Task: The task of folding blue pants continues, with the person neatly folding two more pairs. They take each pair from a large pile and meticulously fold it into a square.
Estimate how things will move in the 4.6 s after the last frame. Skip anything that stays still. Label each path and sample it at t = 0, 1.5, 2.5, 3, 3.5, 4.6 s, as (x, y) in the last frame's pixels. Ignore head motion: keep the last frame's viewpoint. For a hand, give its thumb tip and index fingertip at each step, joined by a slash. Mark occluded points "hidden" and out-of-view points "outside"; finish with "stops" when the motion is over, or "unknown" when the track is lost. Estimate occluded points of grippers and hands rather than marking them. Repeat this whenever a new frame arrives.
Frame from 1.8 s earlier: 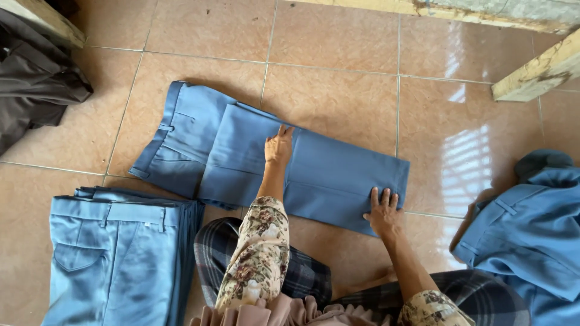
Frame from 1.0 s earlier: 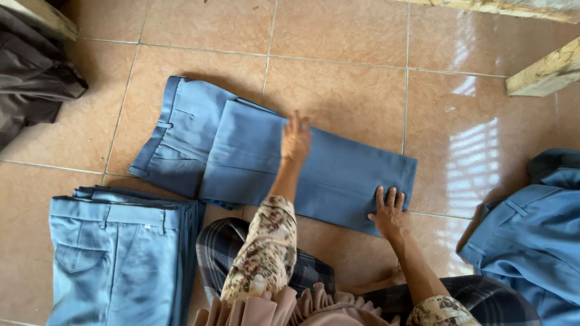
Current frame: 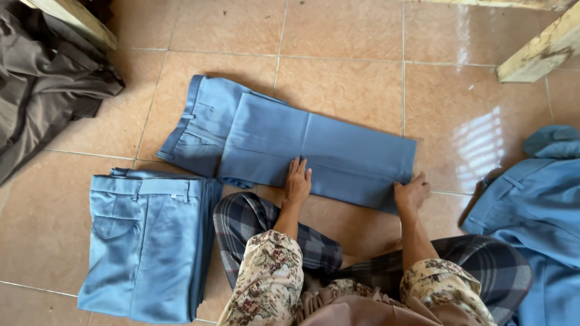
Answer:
blue pants: (283, 148) (304, 158) (293, 155) (291, 153) (293, 154) (296, 156)
left hand: (311, 170)/(305, 159) (352, 166)/(359, 170) (340, 178)/(338, 158) (311, 165)/(303, 149) (330, 172)/(326, 156) (340, 197)/(332, 173)
right hand: (395, 183)/(421, 173) (391, 175)/(399, 149) (363, 194)/(363, 173) (359, 195)/(388, 174) (375, 177)/(390, 165) (340, 186)/(345, 168)

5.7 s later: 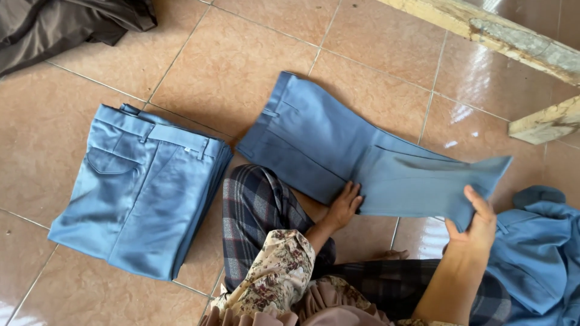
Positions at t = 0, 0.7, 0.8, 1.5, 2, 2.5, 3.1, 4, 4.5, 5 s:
blue pants: (362, 163) (338, 161) (341, 160) (362, 161) (362, 162) (363, 163) (364, 167) (345, 128) (348, 144) (349, 147)
left hand: (360, 197)/(359, 185) (350, 208)/(354, 217) (354, 214)/(357, 224) (343, 191)/(346, 170) (319, 173)/(309, 155) (316, 175)/(303, 160) (335, 177)/(321, 175) (394, 124)/(373, 107) (344, 189)/(334, 200) (288, 162)/(288, 157)
right hand: (463, 188)/(472, 186) (349, 197)/(361, 180) (353, 197)/(364, 180) (353, 193)/(359, 176) (367, 187)/(381, 174) (385, 191)/(401, 181) (378, 190)/(386, 179) (365, 179)/(364, 179) (368, 194)/(388, 186) (378, 195)/(385, 196)

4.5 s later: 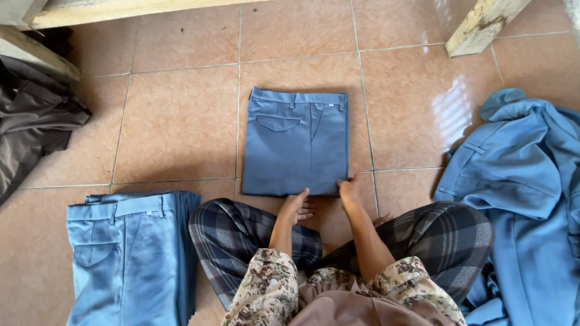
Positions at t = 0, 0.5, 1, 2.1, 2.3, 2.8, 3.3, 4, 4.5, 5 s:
blue pants: (297, 143) (304, 144) (306, 144) (302, 143) (301, 147) (319, 184) (299, 182) (121, 277) (124, 276) (119, 266)
left hand: (309, 187)/(309, 199) (257, 182)/(256, 177) (262, 182)/(258, 179) (311, 188)/(313, 201) (313, 184)/(308, 192) (332, 221)/(321, 214) (262, 222)/(258, 230) outside outside (151, 244)/(108, 249)
right hand: (338, 180)/(354, 163) (349, 176)/(358, 173) (354, 184)/(359, 183) (350, 188)/(363, 177) (343, 195)/(346, 186) (352, 172)/(365, 166) (338, 128)/(342, 125) (159, 222)/(175, 191) (173, 223)/(173, 189) (164, 231)/(146, 209)

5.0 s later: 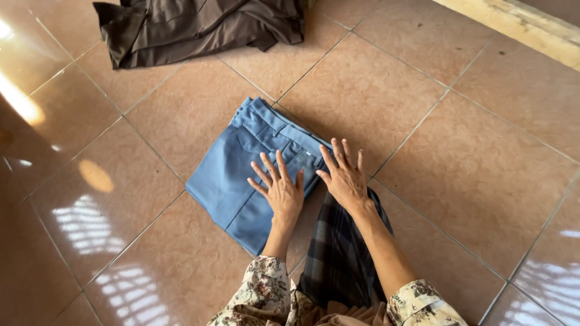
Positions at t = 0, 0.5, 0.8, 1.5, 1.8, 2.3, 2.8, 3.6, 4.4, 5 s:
left hand: (302, 172)/(278, 151) (448, 193)/(440, 159) (513, 246)/(512, 211) outside outside outside outside outside (505, 251)/(482, 234) (444, 185)/(433, 183)
right hand: (318, 172)/(322, 146) (451, 201)/(476, 182) (519, 260)/(552, 250) outside outside outside outside outside (484, 275)/(498, 266) (461, 283)/(478, 258)

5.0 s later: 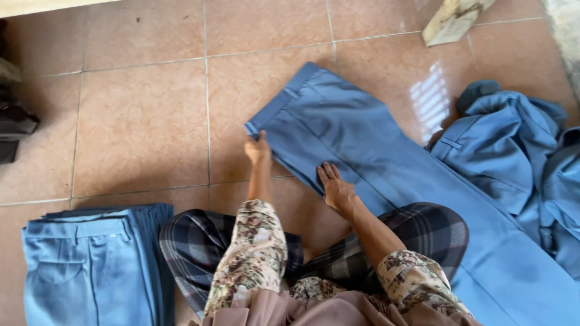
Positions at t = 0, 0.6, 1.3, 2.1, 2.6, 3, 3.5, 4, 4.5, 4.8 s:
blue pants: (408, 177) (339, 167) (302, 158) (256, 154) (222, 147) (215, 155) (214, 151) (209, 153) stops
left hand: (263, 133)/(258, 136) (226, 180)/(217, 193) (202, 157)/(207, 171) (253, 177)/(248, 189) (176, 154)/(184, 164) (198, 179)/(181, 185) (263, 183)/(256, 165) (264, 181)/(254, 165) (255, 171)/(247, 161) (250, 168)/(246, 161)
right hand: (324, 195)/(320, 167) (288, 213)/(269, 191) (307, 208)/(288, 181) (300, 203)/(283, 183) (309, 201)/(290, 176) (313, 198)/(301, 171) (328, 174)/(339, 167) (276, 189)/(279, 182) (329, 164)/(328, 174) (329, 144)/(332, 141)

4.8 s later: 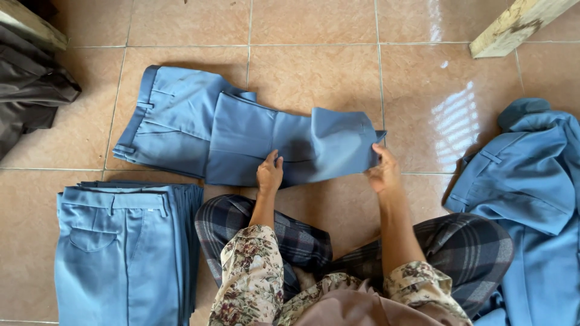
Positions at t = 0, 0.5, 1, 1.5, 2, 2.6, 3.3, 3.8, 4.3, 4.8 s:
blue pants: (246, 136) (249, 139) (249, 137) (248, 139) (254, 141) (255, 139) (255, 139) (258, 141) (258, 142) (330, 146)
left hand: (280, 160)/(276, 152) (281, 160)/(281, 151) (282, 163)/(283, 152) (281, 164)/(280, 152) (293, 167)/(286, 154) (290, 145)/(277, 132) (291, 145)/(279, 127) (295, 165)/(283, 153) (294, 166)/(284, 157) (393, 182)/(382, 170)
right hand: (373, 142)/(372, 140) (388, 153)/(392, 152) (366, 153)/(377, 150) (372, 186)/(386, 185) (377, 166)/(388, 144) (360, 150)/(368, 136) (364, 143)/(371, 126) (385, 158)/(400, 148) (372, 162)/(387, 157) (501, 147)/(504, 144)

